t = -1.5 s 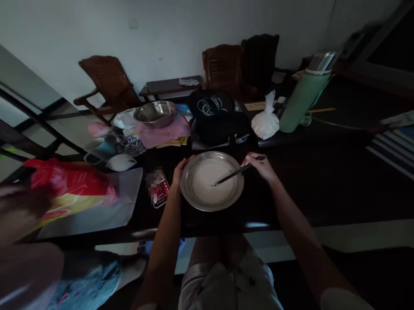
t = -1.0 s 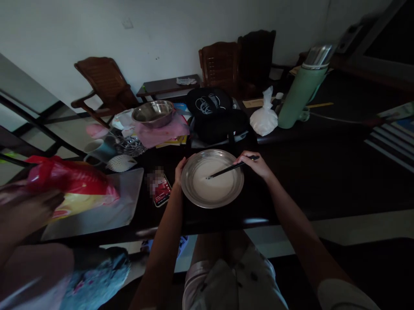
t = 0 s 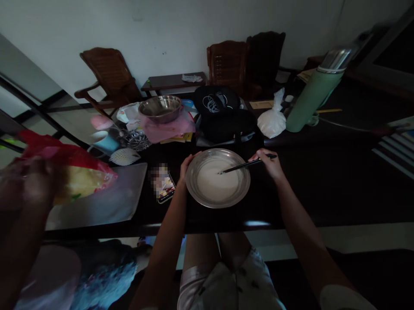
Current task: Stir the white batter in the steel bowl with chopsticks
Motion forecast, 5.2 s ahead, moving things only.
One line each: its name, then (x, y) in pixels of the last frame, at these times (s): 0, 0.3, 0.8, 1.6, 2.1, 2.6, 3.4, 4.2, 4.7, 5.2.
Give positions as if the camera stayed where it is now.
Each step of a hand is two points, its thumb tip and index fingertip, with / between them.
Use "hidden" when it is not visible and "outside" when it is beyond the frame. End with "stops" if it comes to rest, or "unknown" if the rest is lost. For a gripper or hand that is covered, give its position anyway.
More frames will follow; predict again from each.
black chopsticks: (247, 164) (240, 169) (240, 167) (244, 172) (245, 171) (245, 172) (245, 165) (240, 170) (240, 168) (243, 167)
right hand: (256, 152)/(253, 161) (249, 157)/(248, 164) (248, 157)/(247, 164) (252, 156)/(251, 166) (253, 157)/(252, 167) (254, 156)/(253, 166) (253, 154)/(251, 162) (249, 159)/(245, 166) stops

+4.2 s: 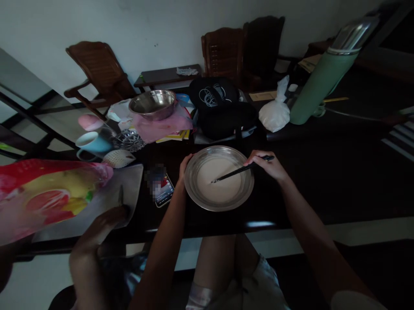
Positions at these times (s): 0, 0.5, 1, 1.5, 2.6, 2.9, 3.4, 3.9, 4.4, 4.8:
right hand: (252, 157)/(249, 164) (252, 156)/(248, 162) (254, 154)/(249, 161) (256, 152)/(251, 159) (255, 154)/(255, 162) (257, 150)/(256, 159) (257, 151)/(256, 161) (256, 153)/(255, 163) stops

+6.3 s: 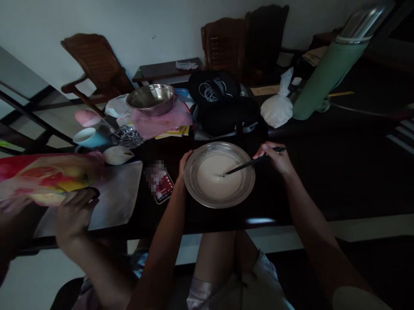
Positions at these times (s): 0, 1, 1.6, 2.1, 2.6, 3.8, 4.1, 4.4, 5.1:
black chopsticks: (253, 162) (246, 164) (250, 160) (253, 161) (253, 164) (248, 161) (245, 165) (252, 164) (249, 160)
right hand: (261, 146)/(259, 157) (255, 152)/(254, 159) (258, 147)/(256, 156) (260, 146)/(258, 156) (260, 147)/(258, 158) (256, 149)/(255, 156) (254, 153)/(252, 160) (260, 147)/(258, 158) (257, 148)/(256, 157)

